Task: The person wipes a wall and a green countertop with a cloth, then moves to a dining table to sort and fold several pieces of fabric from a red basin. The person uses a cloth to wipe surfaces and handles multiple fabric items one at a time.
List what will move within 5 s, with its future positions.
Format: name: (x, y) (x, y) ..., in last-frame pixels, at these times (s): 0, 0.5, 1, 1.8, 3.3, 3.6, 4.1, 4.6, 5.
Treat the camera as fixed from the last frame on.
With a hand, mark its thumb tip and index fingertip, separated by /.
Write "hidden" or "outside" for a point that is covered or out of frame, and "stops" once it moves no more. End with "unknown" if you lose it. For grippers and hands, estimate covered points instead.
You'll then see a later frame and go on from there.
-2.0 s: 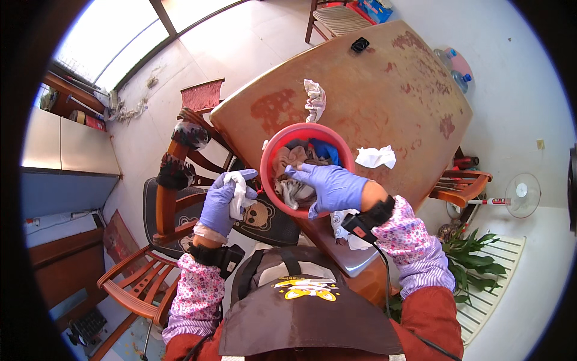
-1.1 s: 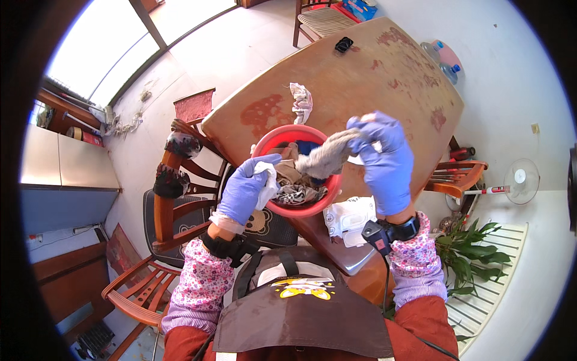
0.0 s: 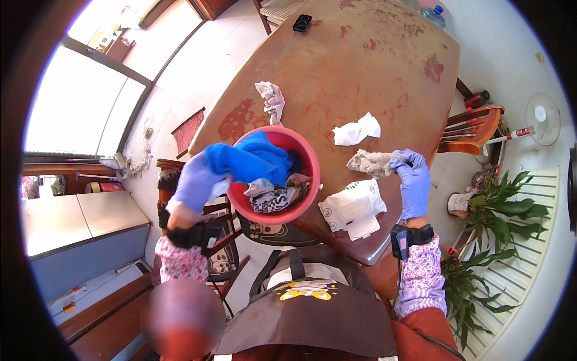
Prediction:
white wet wipe: (219, 188) (184, 211) (219, 183) (220, 176) (195, 175) (197, 178) (214, 200) (229, 213) (248, 201)
gray-brown rag: (372, 163) (373, 144) (355, 155) stops
bunch of blue and white cloths: (252, 162) (219, 167) (242, 153) (224, 153) (205, 151) (207, 152) (227, 162) (275, 166) (275, 175)
bunch of gray patterned cloths: (278, 197) (278, 197) (278, 197) (282, 185) (273, 178) (274, 175) (252, 204) (252, 204) hidden
left hand: (230, 175)/(231, 159) (181, 188)/(175, 164) (226, 165)/(222, 144) (211, 152)/(212, 144) (186, 149)/(189, 150) (189, 153)/(191, 154) (207, 169)/(211, 170) (242, 192)/(239, 185) (256, 193)/(243, 171)
right hand: (395, 160)/(399, 154) (392, 145)/(398, 138) (353, 155)/(354, 138) (288, 190)/(285, 178) (284, 145)/(274, 155) (282, 165)/(289, 141) (266, 180)/(258, 160) (345, 149)/(327, 137) (309, 159)/(314, 147)

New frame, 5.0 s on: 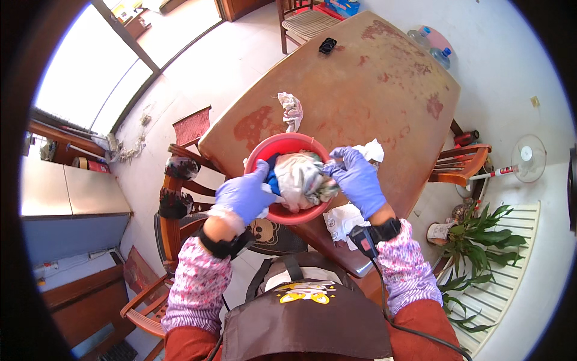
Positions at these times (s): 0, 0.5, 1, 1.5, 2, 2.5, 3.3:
white wet wipe: (264, 200) (226, 190) (220, 218) (242, 189) (249, 192) (264, 194) (280, 196)
gray-brown rag: (364, 171) (364, 171) (364, 171) (364, 171) (364, 171) (358, 175) (406, 169)
bunch of blue and white cloths: (296, 180) (285, 177) (301, 169) stops
pink and white rag: (290, 111) (290, 111) (289, 117) (337, 111) (296, 177) (323, 177) (323, 177)
left hand: (275, 194)/(263, 171) (226, 168)/(232, 163) (214, 198)/(218, 199) (236, 168)/(245, 167) (249, 172)/(252, 163) (262, 179)/(266, 170) (280, 181)/(284, 174)
right hand: (327, 170)/(332, 160) (294, 196)/(286, 185) (309, 136)/(298, 130) (370, 126)/(353, 117) (303, 199)/(292, 177) (360, 174)/(371, 163) (429, 174)/(424, 162)

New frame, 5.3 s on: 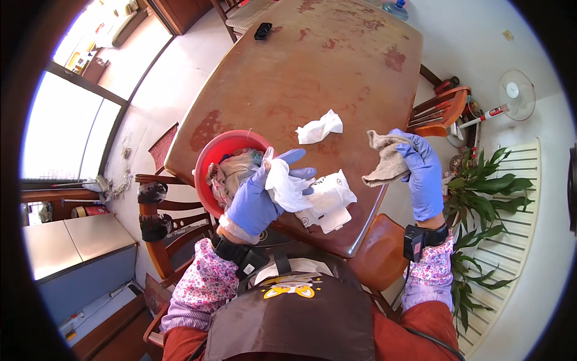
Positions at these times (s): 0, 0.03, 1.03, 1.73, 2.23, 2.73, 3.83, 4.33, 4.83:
white wet wipe: (286, 185) (286, 185) (312, 141) (316, 134) stops
gray-brown rag: (388, 159) (389, 159) (345, 160) (387, 181) (362, 152) (363, 166) (366, 166) (375, 163) (339, 173)
left hand: (269, 157)/(302, 155) (268, 157)/(303, 155) (296, 118)/(307, 118) (359, 180)/(372, 143) (314, 144)/(315, 140) (334, 171)/(334, 171) (260, 195)/(270, 186) (286, 192)/(294, 173) (284, 183)/(290, 171)
right hand: (401, 146)/(395, 137) (401, 146)/(396, 139) (349, 161)/(348, 156) (387, 166)/(368, 153) (402, 139)/(396, 118) (395, 185)/(392, 179) (389, 168)/(388, 166) (408, 174)/(399, 153) (374, 173)/(369, 153)

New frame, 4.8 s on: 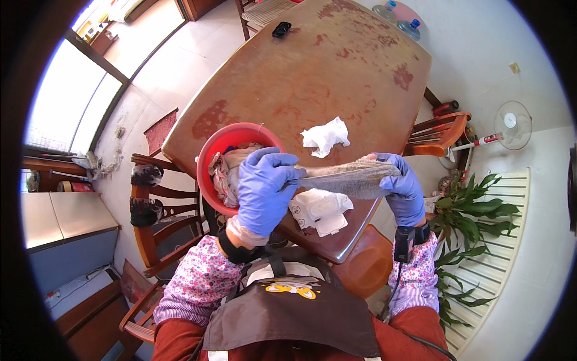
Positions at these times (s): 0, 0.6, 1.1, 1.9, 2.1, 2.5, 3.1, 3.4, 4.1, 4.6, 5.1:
red plastic bucket: (240, 169) (240, 169) (240, 169) (244, 170) (250, 160) (270, 81) (264, 75) stops
gray-brown rag: (347, 179) (335, 162) (343, 158) (373, 175) (375, 172) (369, 150) (291, 177) (268, 177) (236, 152) (242, 144) (235, 158)
left hand: (292, 181)/(301, 171) (290, 148)/(300, 137) (375, 127)/(382, 123) (215, 182)/(218, 183) (221, 175)/(225, 171) (253, 98)/(255, 98) (291, 179)/(294, 143) (256, 178)/(258, 170) (220, 179)/(219, 171) (196, 157)/(195, 148) (237, 134)/(239, 131)
right hand: (382, 182)/(377, 163) (382, 158)/(386, 152) (364, 170)/(369, 121) (399, 150)/(396, 148) (410, 146)/(404, 143) (407, 132)/(399, 124) (287, 163)/(284, 153) (264, 188)/(252, 144) (251, 115)/(242, 110) (273, 93)/(268, 87) (225, 141)/(225, 113)

